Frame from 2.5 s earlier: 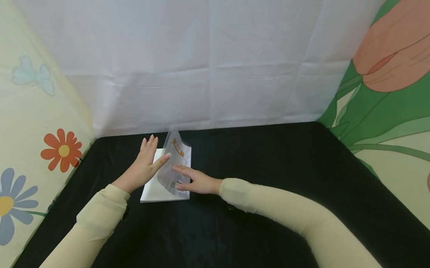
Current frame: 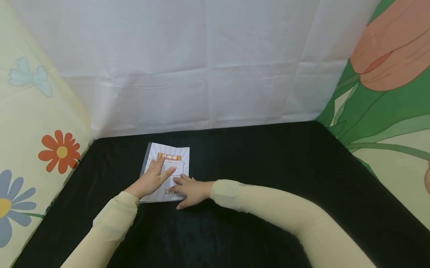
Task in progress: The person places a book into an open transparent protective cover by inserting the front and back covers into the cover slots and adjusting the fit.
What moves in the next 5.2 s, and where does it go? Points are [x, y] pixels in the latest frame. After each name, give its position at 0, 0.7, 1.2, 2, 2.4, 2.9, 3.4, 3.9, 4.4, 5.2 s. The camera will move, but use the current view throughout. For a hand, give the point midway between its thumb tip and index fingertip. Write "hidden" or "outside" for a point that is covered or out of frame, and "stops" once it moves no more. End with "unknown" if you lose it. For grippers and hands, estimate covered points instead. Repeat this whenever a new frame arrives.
illustrated book in transparent protective cover: [166, 173] [167, 173] [166, 174] [166, 174] [165, 174] [167, 167] [176, 151] [179, 159] [192, 155] [197, 149]
left hand: [177, 162] [181, 169] [187, 178] [194, 179] [197, 178] [193, 172] [184, 159] [182, 151] [188, 147] [192, 145]
right hand: [181, 199] [198, 174] [202, 172] [204, 171] [206, 170] [212, 167] [213, 166] [210, 165] [213, 160] [217, 155]

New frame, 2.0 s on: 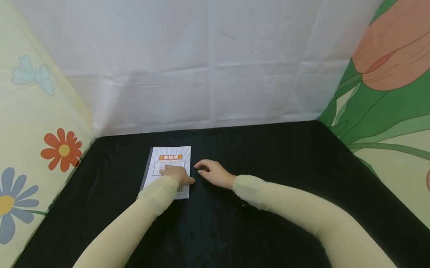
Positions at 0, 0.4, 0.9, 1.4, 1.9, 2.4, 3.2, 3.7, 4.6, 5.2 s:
illustrated book in transparent protective cover: [167, 173] [166, 173] [168, 166] [178, 150] [180, 157] [193, 153] [198, 148] [200, 147] [208, 151] [212, 153]
left hand: [195, 178] [198, 177] [194, 171] [185, 158] [183, 150] [189, 146] [193, 144] [193, 145] [198, 156] [200, 159]
right hand: [205, 170] [207, 169] [213, 166] [214, 165] [211, 164] [214, 159] [218, 154] [225, 148] [236, 146] [240, 147]

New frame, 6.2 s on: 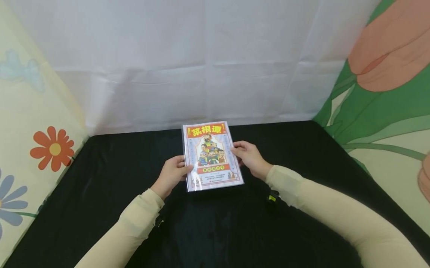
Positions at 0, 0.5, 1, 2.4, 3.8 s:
illustrated book in transparent protective cover: [211, 155] [210, 157] [211, 160] [213, 166] [213, 170]
left hand: [200, 162] [199, 166] [200, 169] [202, 175] [203, 177]
right hand: [240, 147] [239, 150] [239, 153] [240, 159] [239, 163]

